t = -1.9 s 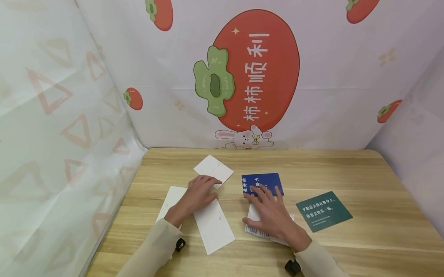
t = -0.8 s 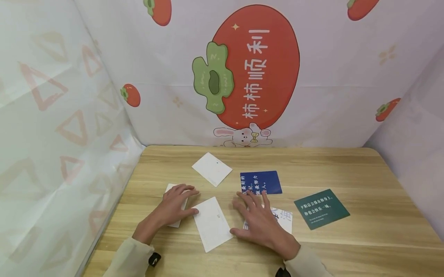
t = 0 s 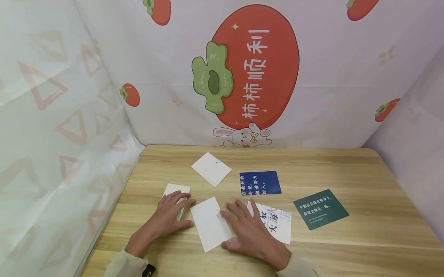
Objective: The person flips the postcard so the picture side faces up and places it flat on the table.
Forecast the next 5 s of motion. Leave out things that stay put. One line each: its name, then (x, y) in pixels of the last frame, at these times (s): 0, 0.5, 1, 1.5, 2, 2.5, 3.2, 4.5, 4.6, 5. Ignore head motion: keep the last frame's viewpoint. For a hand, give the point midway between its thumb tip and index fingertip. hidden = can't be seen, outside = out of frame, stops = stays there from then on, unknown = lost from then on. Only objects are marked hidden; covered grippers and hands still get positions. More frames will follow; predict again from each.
red postcard with white back: (212, 224) (212, 224) (212, 224) (212, 224) (210, 223) (210, 223) (211, 220) (214, 208) stops
right hand: (222, 229) (218, 229) (218, 228) (218, 229) (218, 230) (216, 235) (222, 231) (233, 215) (234, 214) (234, 211)

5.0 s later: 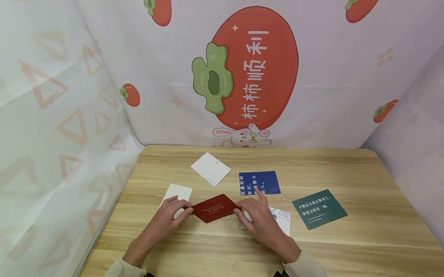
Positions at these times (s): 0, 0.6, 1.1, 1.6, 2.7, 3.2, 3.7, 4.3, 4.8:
red postcard with white back: (214, 208) (216, 209) (216, 210) (215, 213) (214, 218) stops
left hand: (191, 213) (195, 210) (195, 209) (195, 214) (193, 221) (192, 221) (182, 222) (166, 218) (160, 217)
right hand: (233, 211) (235, 204) (234, 208) (231, 209) (229, 212) (228, 209) (221, 204) (209, 197) (195, 195)

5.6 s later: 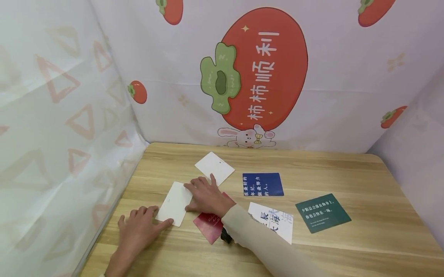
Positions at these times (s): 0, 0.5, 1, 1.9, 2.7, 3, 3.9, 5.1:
green postcard with three text lines and white back: (176, 204) (176, 203) (176, 203) (176, 202) (179, 201) (181, 203) (181, 200) (181, 193)
right hand: (185, 197) (183, 198) (184, 195) (189, 189) (197, 189) (198, 189) (201, 189) (200, 183)

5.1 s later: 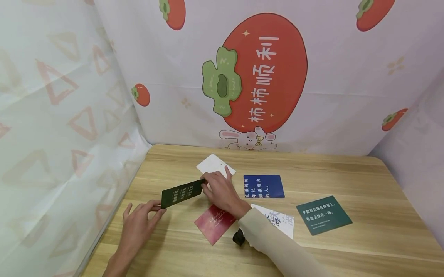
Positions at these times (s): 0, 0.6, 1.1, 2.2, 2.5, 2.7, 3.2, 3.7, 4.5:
left hand: (163, 209) (160, 200) (159, 202) (155, 204) stops
right hand: (201, 184) (199, 180) (198, 183) (198, 188) (197, 190) (197, 191) (197, 192) (198, 193) (201, 192)

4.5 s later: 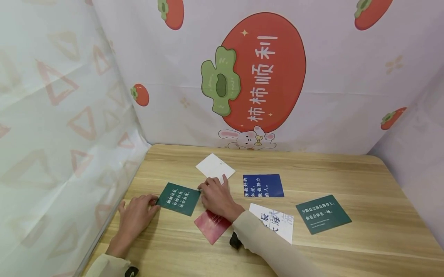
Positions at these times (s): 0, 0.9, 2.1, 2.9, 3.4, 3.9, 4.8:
left hand: (157, 205) (170, 195) (191, 176) (199, 168) (200, 164) (201, 164) (197, 164)
right hand: (200, 192) (215, 184) (224, 175) (225, 173) unknown

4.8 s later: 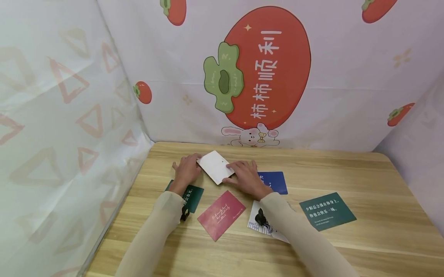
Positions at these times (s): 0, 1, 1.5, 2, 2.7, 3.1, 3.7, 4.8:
right hand: (225, 174) (227, 174) (229, 170) (231, 169) (227, 175) (227, 175) (231, 167) (230, 174)

